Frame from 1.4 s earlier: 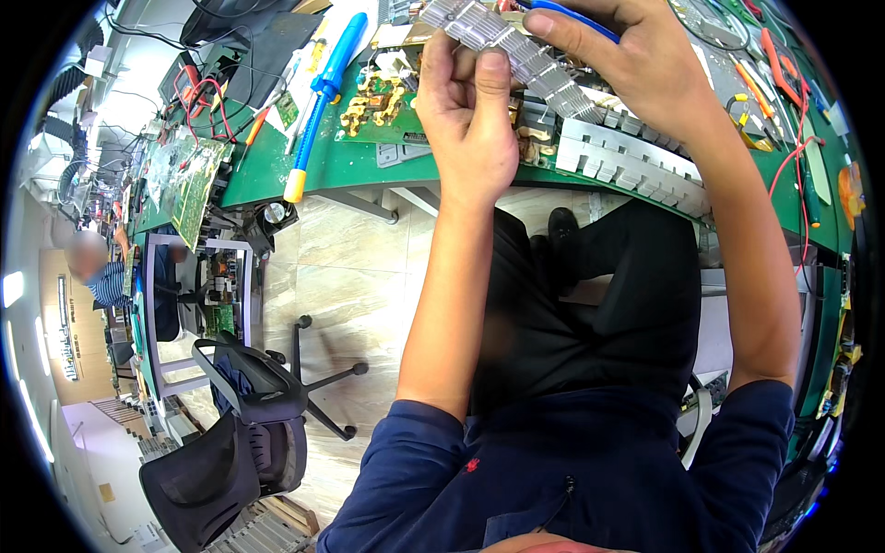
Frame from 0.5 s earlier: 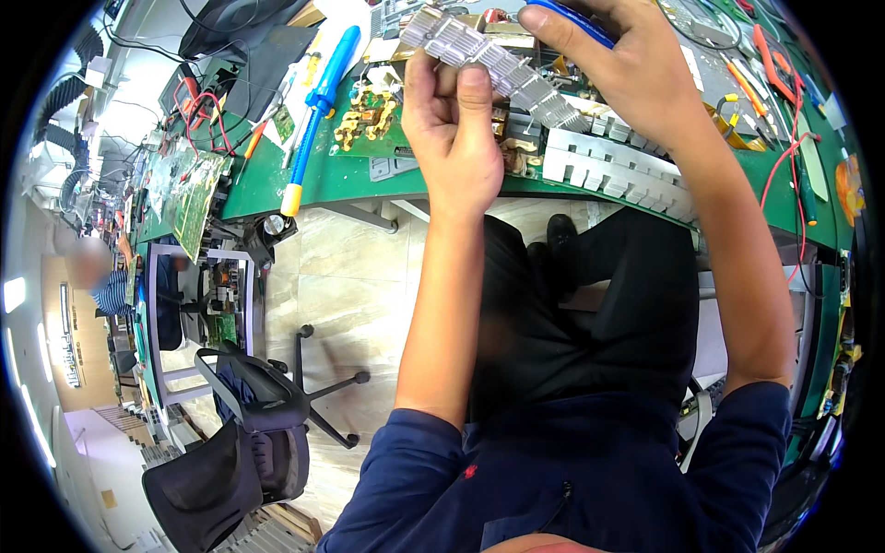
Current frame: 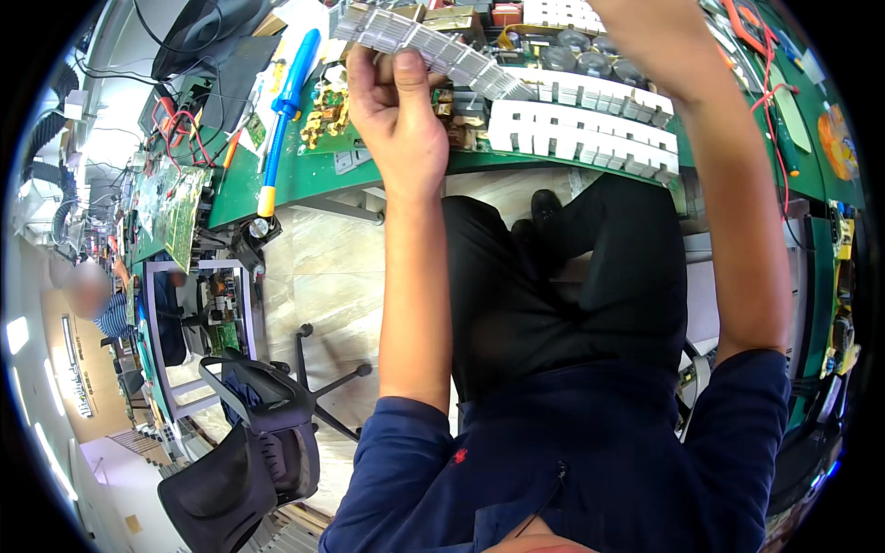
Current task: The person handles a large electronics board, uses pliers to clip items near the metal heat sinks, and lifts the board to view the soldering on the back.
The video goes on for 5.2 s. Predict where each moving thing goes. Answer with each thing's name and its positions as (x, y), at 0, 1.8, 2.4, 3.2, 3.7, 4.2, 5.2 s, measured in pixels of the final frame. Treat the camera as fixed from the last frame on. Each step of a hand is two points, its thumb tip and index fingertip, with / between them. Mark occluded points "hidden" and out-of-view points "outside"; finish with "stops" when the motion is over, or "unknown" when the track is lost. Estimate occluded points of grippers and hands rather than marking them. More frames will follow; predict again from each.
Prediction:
long silver finned heat sink: (434, 50) (566, 85) (597, 121) (587, 132) (587, 142) (578, 155) (578, 135)
blue-handled cutting pliers: hidden (753, 119) (753, 143) (761, 159) (721, 154) (692, 162) (672, 118)
left hand: (408, 48)/(383, 24) (556, 99)/(539, 36) (593, 128)/(584, 88) (616, 154)/(600, 119) (603, 167)/(596, 133) (590, 174)/(575, 148) (568, 140)/(565, 105)
right hand: outside (777, 129)/(758, 91) (762, 147)/(755, 103) (747, 148)/(758, 114) (701, 135)/(731, 95) (683, 136)/(713, 92) (684, 111)/(713, 81)

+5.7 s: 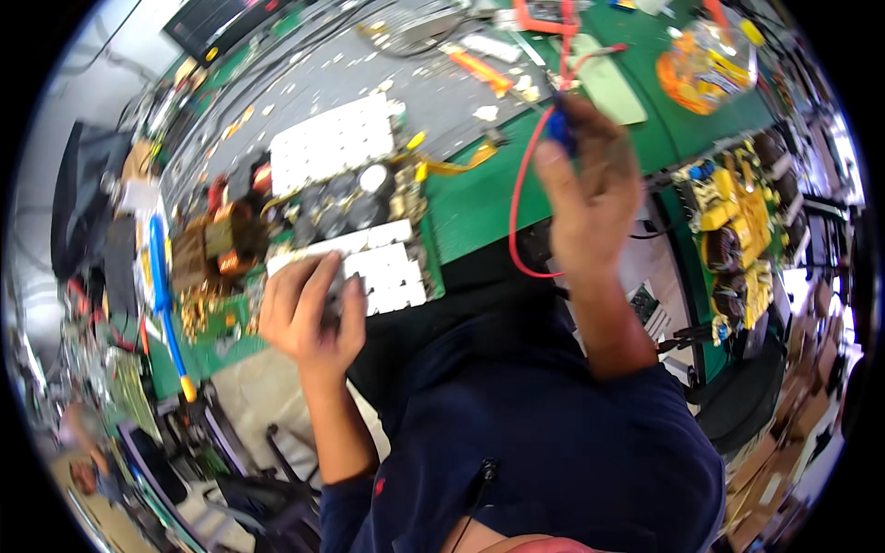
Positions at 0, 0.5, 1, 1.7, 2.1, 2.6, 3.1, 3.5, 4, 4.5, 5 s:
blue-handled cutting pliers: (559, 127) (470, 76) (457, 111) (491, 116) stops
left hand: (349, 276)/(337, 255) (350, 268)/(335, 253) (334, 279)/(327, 256) (327, 281)/(322, 257) (334, 281)/(327, 254) (341, 284)/(333, 256) (337, 287)/(326, 263) (289, 298)/(281, 276) (272, 299)/(267, 275) stops
right hand: (527, 146)/(554, 105) (453, 92)/(464, 75) (452, 82)/(462, 78) (429, 255)/(407, 250) (425, 257)/(403, 240) (425, 265)/(410, 241) (434, 263)/(411, 244) (437, 259)/(418, 236) (439, 254)/(421, 233) (444, 250)/(423, 232) (445, 247)/(422, 232)

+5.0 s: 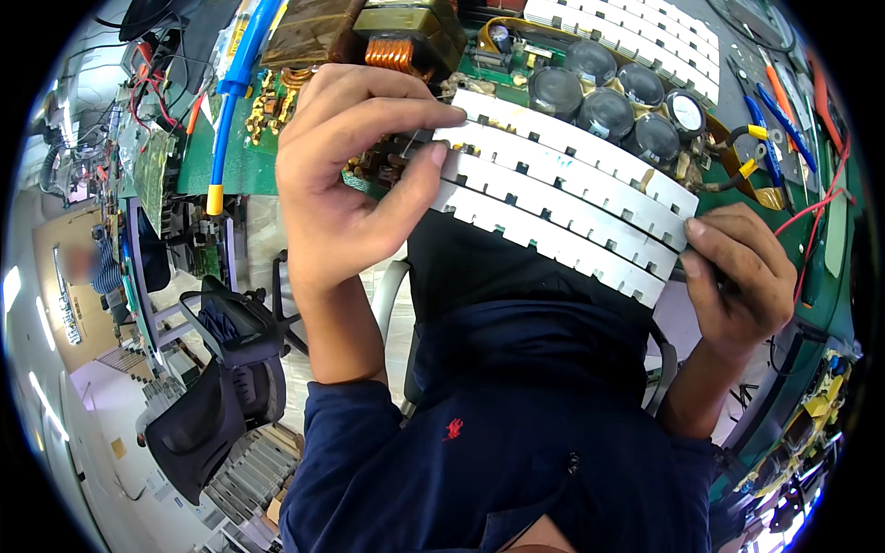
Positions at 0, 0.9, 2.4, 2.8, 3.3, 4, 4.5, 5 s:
long silver finned heat sink: (571, 174) (575, 176) (597, 103) hidden hidden hidden hidden hidden
large green circuit board with transformers and capacitors: (528, 80) (528, 80) (513, 60) outside outside outside stops
left hand: (426, 151)/(442, 109) (438, 164)/(436, 110) (543, 218)/(528, 98) unknown
right hand: (680, 247)/(693, 222) (680, 245)/(696, 225) (734, 222)/(743, 158) unknown

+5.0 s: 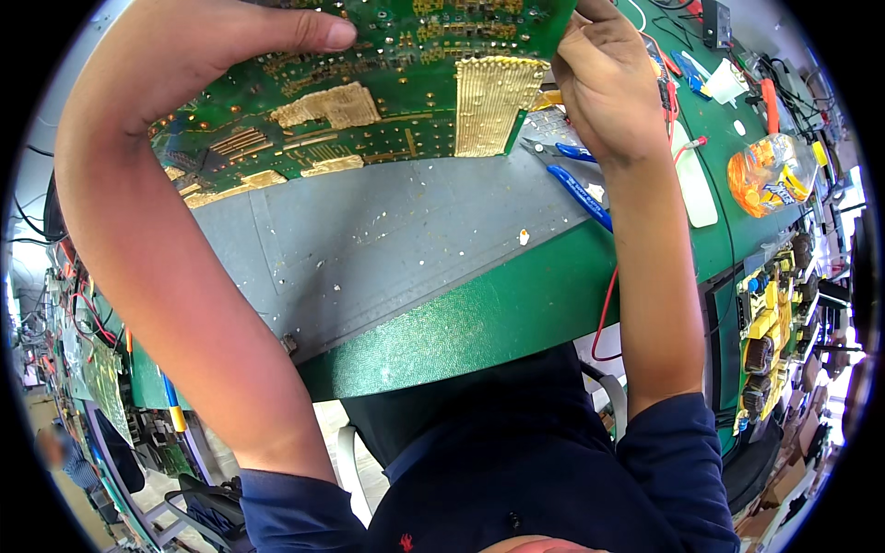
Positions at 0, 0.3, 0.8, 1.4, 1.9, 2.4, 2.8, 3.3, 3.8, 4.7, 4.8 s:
left hand: (343, 54)/outside (343, 58)/outside (347, 54)/outside (355, 58)/outside (353, 60)/outside (347, 65)/outside (336, 63)/outside outside outside outside outside
right hand: (527, 2)/outside outside (523, 3)/outside (520, 0)/outside outside (528, 2)/outside outside (566, 11)/outside (576, 13)/outside (520, 3)/outside unknown

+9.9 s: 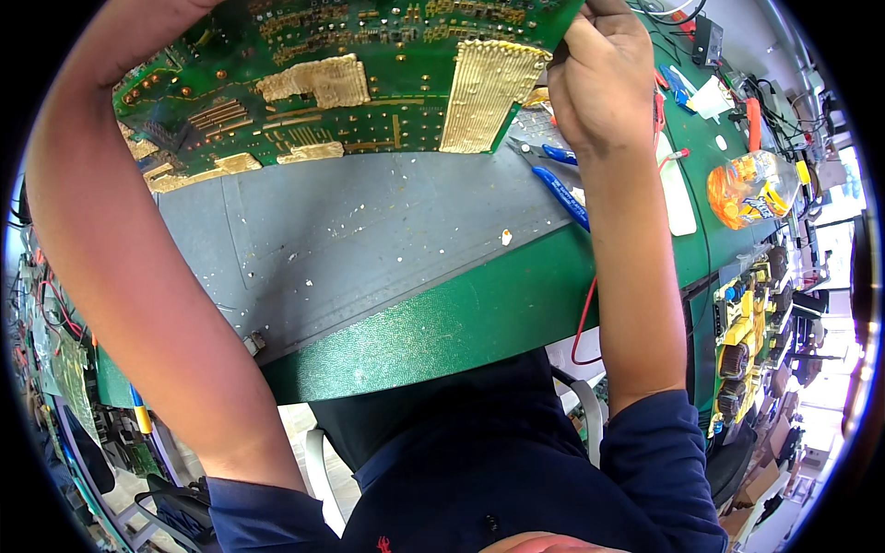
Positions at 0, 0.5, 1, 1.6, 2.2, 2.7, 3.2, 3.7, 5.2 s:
right hand: outside outside outside outside outside outside (540, 14)/outside (534, 20)/outside (568, 20)/(534, 16)

